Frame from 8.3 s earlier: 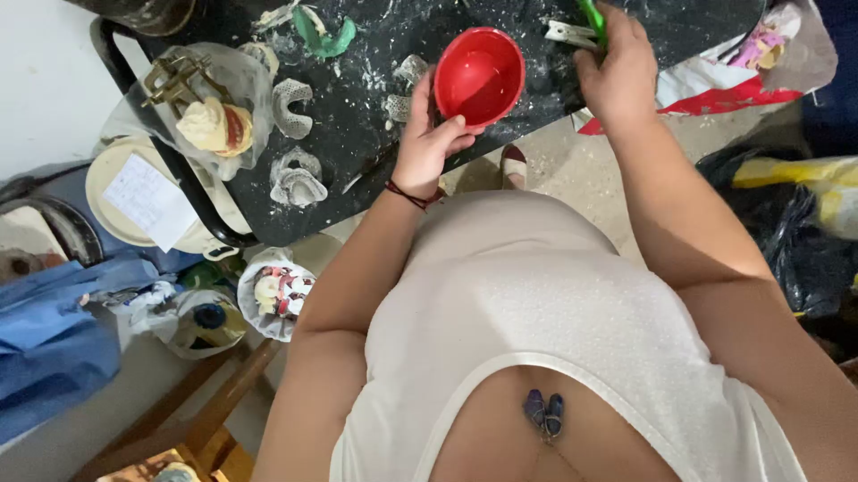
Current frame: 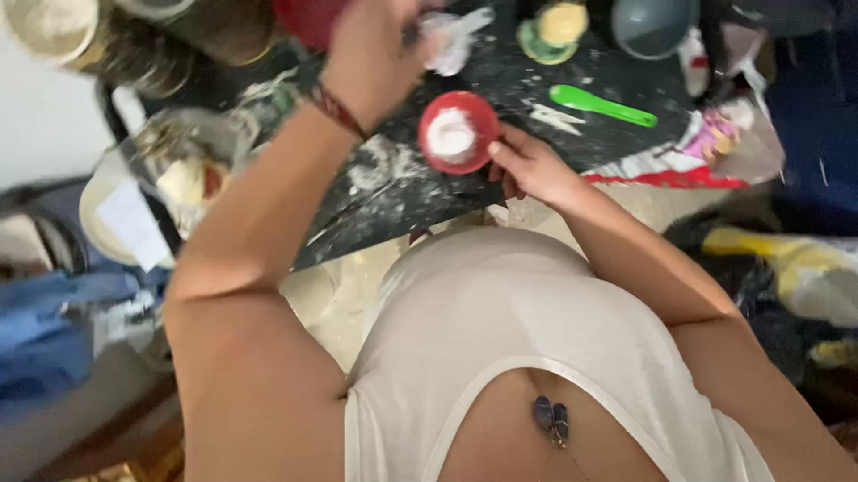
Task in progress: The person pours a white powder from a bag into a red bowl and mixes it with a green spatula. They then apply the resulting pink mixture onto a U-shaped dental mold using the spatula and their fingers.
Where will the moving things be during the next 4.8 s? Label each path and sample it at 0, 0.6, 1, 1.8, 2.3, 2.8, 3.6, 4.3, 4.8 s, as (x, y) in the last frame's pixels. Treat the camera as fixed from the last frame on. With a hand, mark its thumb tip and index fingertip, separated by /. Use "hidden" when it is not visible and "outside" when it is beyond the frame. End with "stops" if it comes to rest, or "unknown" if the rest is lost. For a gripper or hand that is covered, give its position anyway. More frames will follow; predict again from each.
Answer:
small red mixing bowl: (459, 133) (358, 175) (312, 209) (384, 157) (437, 159) (434, 158) (432, 166) (430, 164) (371, 203)
wide red water bowl: (308, 16) (327, 28) (337, 36) (453, 120) (499, 140) (496, 148) (498, 149) (494, 145) (389, 76)
right hand: (494, 140)/(486, 127) (388, 131)/(382, 130) (345, 48)/(350, 31) (488, 158)/(516, 141) (528, 175)/(560, 172) (529, 183)/(563, 181) (534, 177)/(569, 179) (530, 175)/(567, 175) (418, 104)/(438, 96)

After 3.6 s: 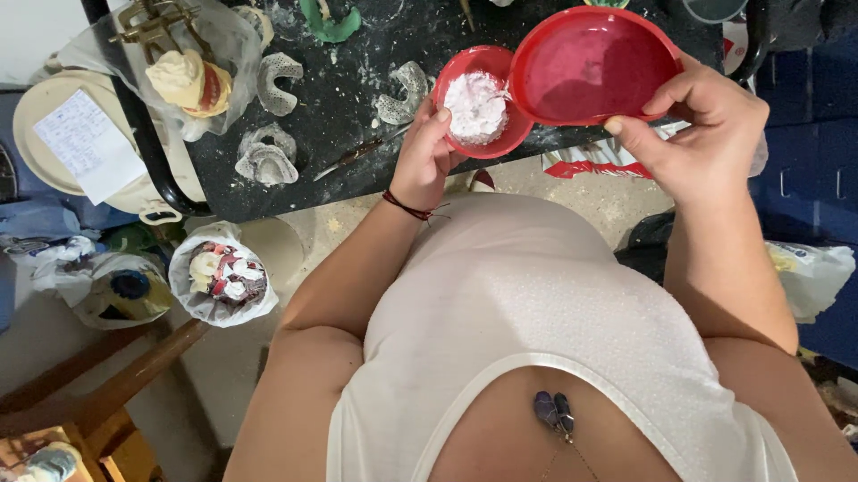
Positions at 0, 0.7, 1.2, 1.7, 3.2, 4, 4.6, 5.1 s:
small red mixing bowl: (481, 102) (476, 102) (419, 127) (338, 162) (523, 115) (501, 115) (489, 112) (487, 115)
wide red water bowl: (595, 66) (589, 62) outside outside hidden hidden hidden hidden
green spatula: (646, 69) (646, 69) (646, 69) (646, 69) (527, 117) (514, 98) (490, 115) (505, 102)
left hand: (447, 113)/(456, 86) (440, 111)/(448, 85) (373, 133)/(407, 88) (284, 171)/(323, 133) (480, 86)/(527, 75) (452, 86)/(504, 74) (443, 82)/(489, 74) (434, 87)/(489, 75)
right hand: (612, 112)/(651, 117) (608, 110)/(648, 113) (477, 28)/(502, 21) outside (564, 100)/(576, 104) (538, 98)/(559, 93) (527, 96)/(531, 106) (538, 90)/(554, 96)

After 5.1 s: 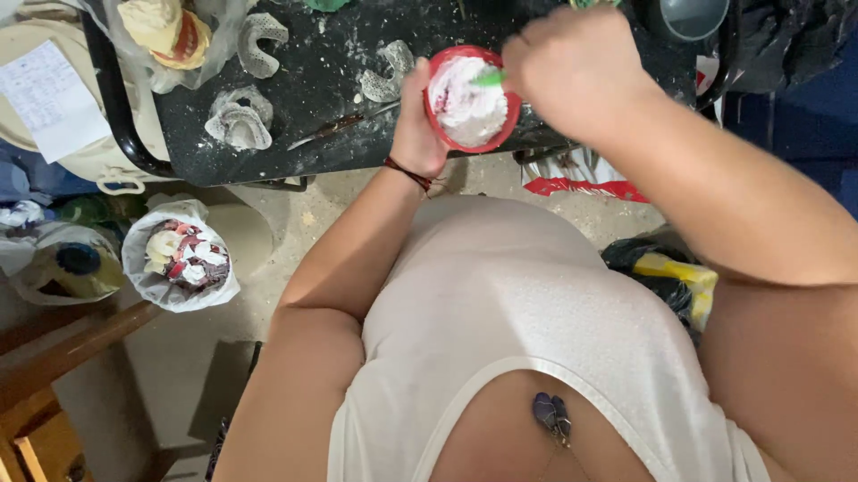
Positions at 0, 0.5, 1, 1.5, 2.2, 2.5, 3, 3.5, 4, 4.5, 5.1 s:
small red mixing bowl: (471, 99) (456, 94) (424, 75) (347, 78) (391, 58) (424, 64) (425, 70) (421, 69) (361, 89) (339, 75) (460, 51)
wide red water bowl: hidden hidden hidden outside outside (515, 0) (520, 9) outside outside hidden hidden
green spatula: (489, 79) (477, 113) (463, 85) (412, 86) (453, 86) (485, 96) (488, 101) (483, 99) (422, 111) (404, 93) (482, 84)
left hand: (421, 63)/(476, 59) (410, 61)/(460, 60) (372, 66)/(400, 43) (289, 79)/(317, 45) (331, 42)/(376, 18) (373, 39)/(419, 17) (379, 44)/(424, 22) (370, 47)/(413, 25) (303, 76)/(348, 53) (272, 70)/(313, 40) (412, 30)/outside
right hand: (522, 77)/(537, 82) (521, 102)/(516, 103) (478, 82)/(487, 71) outside (498, 25)/(538, 7) (528, 51)/(569, 47) (535, 55)/(575, 52) (537, 47)/(580, 41) outside outside (512, 71)/(523, 88)

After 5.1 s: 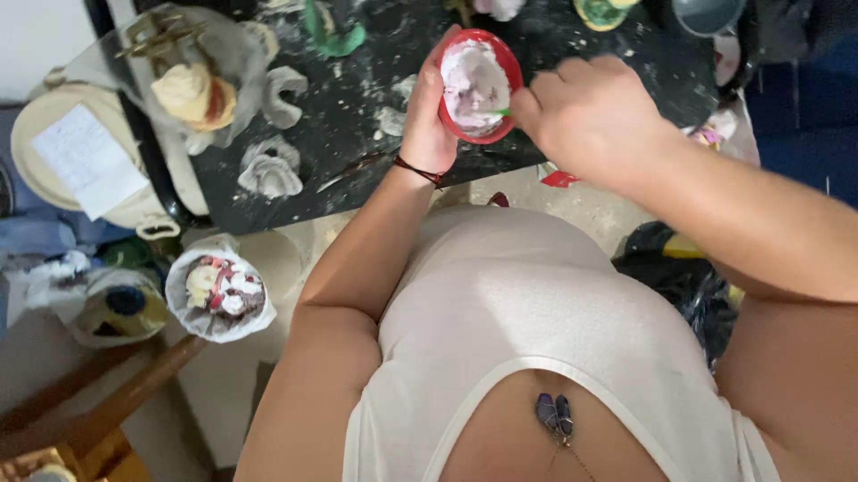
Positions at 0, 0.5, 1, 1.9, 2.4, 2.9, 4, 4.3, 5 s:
small red mixing bowl: (477, 86) (524, 86) (531, 91) (552, 91) (523, 88) (506, 89) (523, 92) (549, 86) (521, 87)
green spatula: (501, 112) (539, 102) (541, 95) (534, 104) (530, 108) (510, 140) (552, 41) (569, 51) (522, 131)
left hand: (430, 75)/(455, 32) (492, 63)/(513, 28) (505, 72)/(519, 26) (529, 65)/(545, 48) (497, 72)/(496, 43) (490, 70)/(476, 35) (517, 64)/(521, 40) (514, 102)/(529, 49) (485, 91)/(493, 38)
right hand: (532, 102)/(546, 118) (573, 99)/(580, 103) (583, 87)/(580, 93) unknown

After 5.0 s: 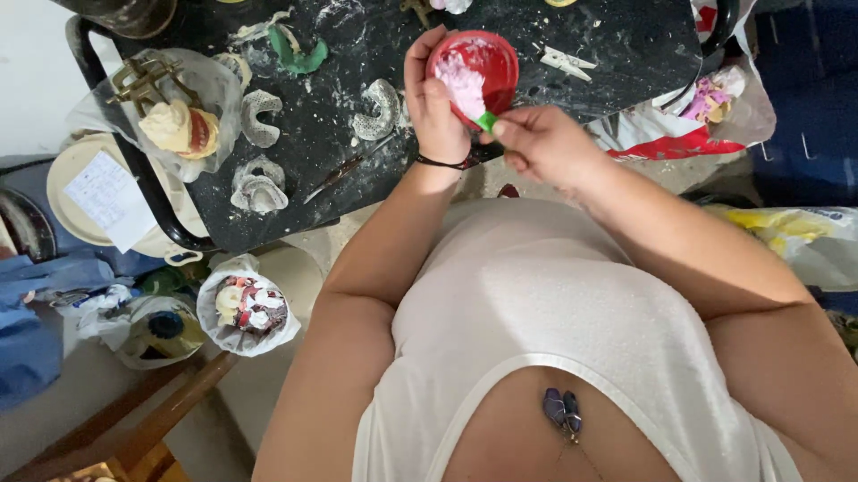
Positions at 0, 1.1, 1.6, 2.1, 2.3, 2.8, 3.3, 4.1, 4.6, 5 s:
small red mixing bowl: (473, 79) (468, 85) (468, 82) (485, 74) (456, 89) (477, 61) (489, 77) (497, 84) (509, 70) (480, 72)
green spatula: (487, 122) (504, 49) (520, 48) (498, 105) (488, 129) (529, 71) (532, 65) (536, 21) (506, 83) (484, 128)
left hand: (435, 88)/(441, 35) (450, 80)/(441, 27) (458, 76)/(457, 23) (470, 70)/(455, 29) (436, 84)/(429, 42) (446, 57)/(445, 27) (467, 57)/(475, 21) (499, 63)/(502, 30) (496, 61)/(489, 29) (446, 89)/(447, 18)
right hand: (495, 128)/(487, 142) (519, 64)/(525, 71) (534, 42)/(526, 17) unknown

